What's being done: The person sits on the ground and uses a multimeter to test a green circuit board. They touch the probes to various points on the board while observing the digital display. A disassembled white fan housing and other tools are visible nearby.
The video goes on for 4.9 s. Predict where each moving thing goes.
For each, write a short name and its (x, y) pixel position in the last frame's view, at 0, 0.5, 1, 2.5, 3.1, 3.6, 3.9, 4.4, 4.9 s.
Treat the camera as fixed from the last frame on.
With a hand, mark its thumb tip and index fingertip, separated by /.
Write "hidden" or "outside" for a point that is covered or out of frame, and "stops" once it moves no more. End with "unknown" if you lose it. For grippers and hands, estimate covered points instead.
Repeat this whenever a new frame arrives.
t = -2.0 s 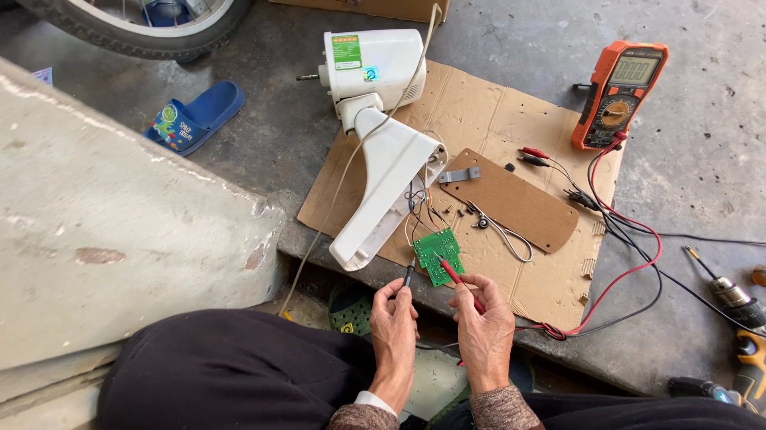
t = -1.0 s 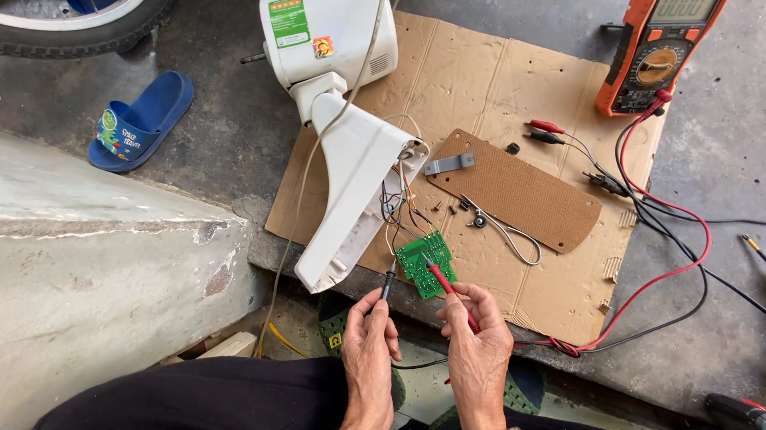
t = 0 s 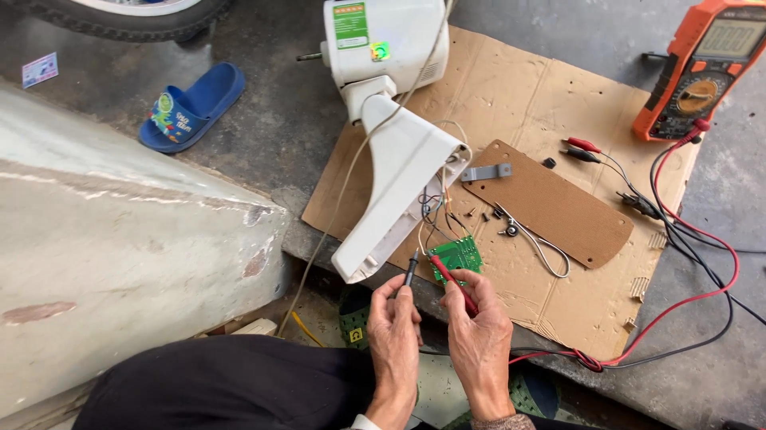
black multimeter probe: (408, 277) (406, 278) (407, 276) (403, 291) (407, 294) (406, 293) (400, 291) (392, 298) (393, 296)
left hand: (405, 290)/(408, 280) (401, 290)/(408, 281) (399, 290)/(406, 279) (397, 304)/(401, 291) (400, 306)/(404, 295) (399, 305)/(405, 294) (394, 307)/(400, 293) (386, 314)/(392, 299) (388, 311)/(395, 297)

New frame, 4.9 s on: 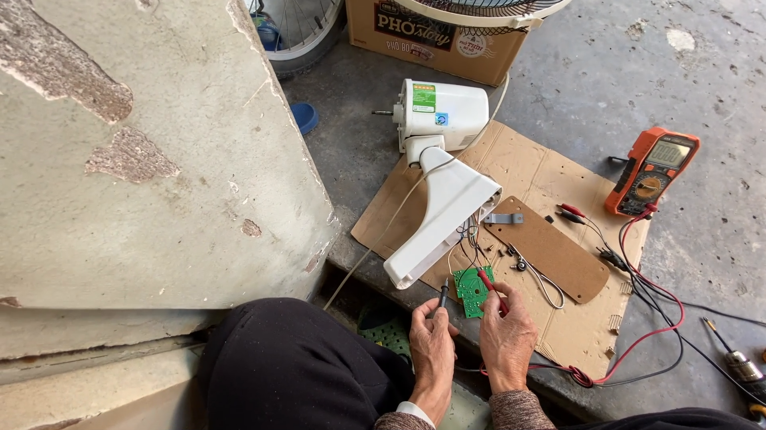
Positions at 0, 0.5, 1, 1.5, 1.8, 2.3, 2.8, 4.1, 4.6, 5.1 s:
red multimeter probe: (491, 288) (495, 290) (486, 282) (497, 287) (501, 288) (496, 289) (498, 304) (511, 306) stops
black multimeter probe: (442, 300) (441, 299) (437, 290) (444, 285) (448, 284) (447, 291) (451, 312) stops
left hand: (440, 311)/(440, 303) (438, 308)/(440, 302) (435, 299)/(436, 292) (441, 291)/(439, 285) (446, 292)/(443, 284) (443, 299)/(444, 290) (450, 322)/(450, 311) stops
right hand: (493, 297)/(489, 287) (500, 300)/(497, 290) (485, 295)/(485, 281) (497, 294)/(499, 287) (501, 296)/(503, 289) (497, 296)/(495, 288) (501, 311)/(495, 301) (514, 313)/(507, 305) stops

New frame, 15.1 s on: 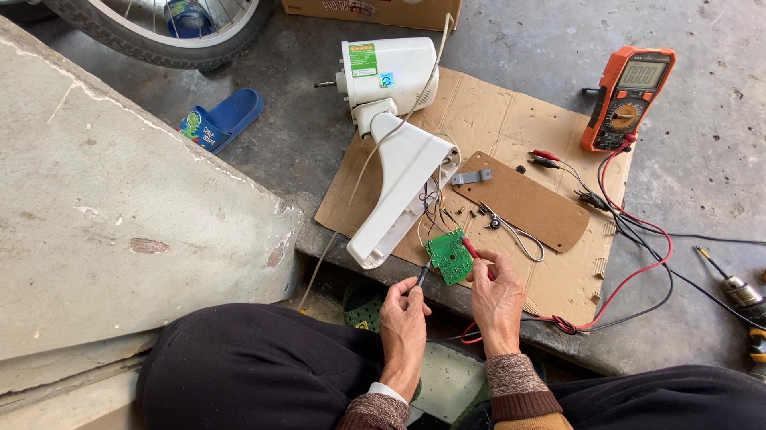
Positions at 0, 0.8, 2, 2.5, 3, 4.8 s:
left hand: (416, 290)/(420, 281) (416, 288)/(419, 279) (425, 286)/(427, 277) (430, 285)/(429, 276) (430, 283)/(425, 275) (415, 283)/(414, 273)

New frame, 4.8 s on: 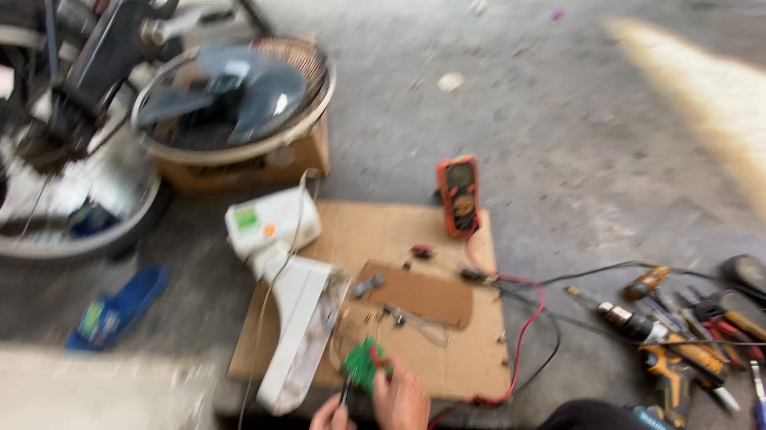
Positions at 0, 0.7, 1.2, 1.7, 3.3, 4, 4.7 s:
right hand: (377, 368)/(378, 365) (379, 373)/(377, 365) (378, 371)/(378, 364) (379, 370)/(379, 363) (392, 375)/(387, 366) (390, 370)/(387, 365) (385, 375)/(380, 371)

